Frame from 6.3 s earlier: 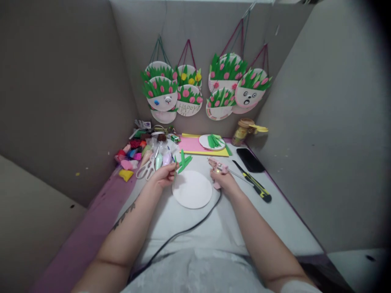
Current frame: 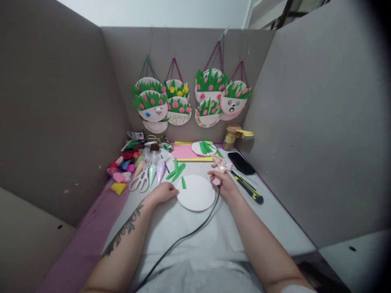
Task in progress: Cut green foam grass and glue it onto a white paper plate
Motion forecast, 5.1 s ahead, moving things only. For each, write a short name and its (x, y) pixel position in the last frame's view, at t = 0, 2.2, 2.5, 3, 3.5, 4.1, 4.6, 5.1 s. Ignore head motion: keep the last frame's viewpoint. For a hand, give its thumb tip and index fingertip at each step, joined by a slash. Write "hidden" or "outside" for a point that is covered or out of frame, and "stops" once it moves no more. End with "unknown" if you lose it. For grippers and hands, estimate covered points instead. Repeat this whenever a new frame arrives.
pink hot glue gun: (221, 167) (222, 168) (224, 170) (223, 170) (229, 175) (257, 180) (243, 173) (221, 172)
green foam grass blade: hidden (174, 163) (171, 178) (173, 178) (173, 178) (221, 233) (223, 209) (216, 224)
left hand: (179, 193)/(174, 198) (177, 167)/(175, 168) (171, 169)/(171, 168) (174, 172)/(175, 171) (181, 173)/(180, 174) (210, 231)/(213, 231) (216, 211)/(215, 215) (204, 226)/(207, 228)
right hand: (214, 173)/(213, 167) (214, 176)/(215, 172) (215, 176)/(216, 172) (215, 175)/(216, 174) (219, 179)/(221, 181) (246, 184)/(247, 181) (231, 172)/(231, 172) (212, 176)/(215, 176)

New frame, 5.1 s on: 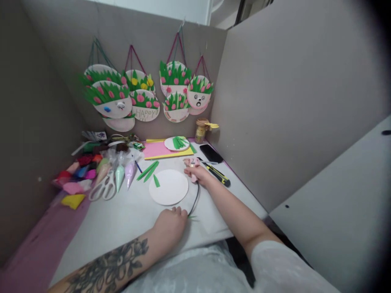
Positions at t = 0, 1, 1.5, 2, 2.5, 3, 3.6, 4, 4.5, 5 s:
pink hot glue gun: (193, 165) (175, 172) (176, 173) (172, 179) (172, 180) (171, 180) (170, 183) (168, 185) (168, 185) (173, 178)
green foam grass blade: (190, 216) (158, 174) (155, 170) (147, 172) (148, 173) (148, 173) (146, 172) stops
left hand: (178, 222)/(182, 222) (161, 170)/(157, 175) (158, 170)/(155, 176) (149, 167)/(147, 168) (153, 172)/(150, 172) (154, 174)/(151, 172) (151, 170)/(148, 171) (148, 168)/(145, 170) stops
right hand: (185, 171)/(187, 170) (165, 180)/(167, 166) (167, 178)/(168, 175) (163, 186)/(163, 186) (162, 188)/(162, 185) (162, 188)/(161, 184) (162, 190)/(163, 191) (162, 192)/(158, 188) (162, 193)/(160, 191) (163, 186)/(164, 184)

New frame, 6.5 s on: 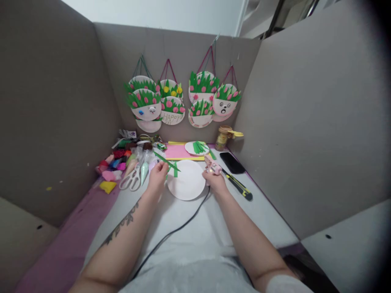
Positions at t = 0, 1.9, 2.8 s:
green foam grass blade: (167, 162) (177, 167) (177, 167)
left hand: (169, 163)/(167, 167) (173, 174)/(174, 178) (172, 174)/(172, 175)

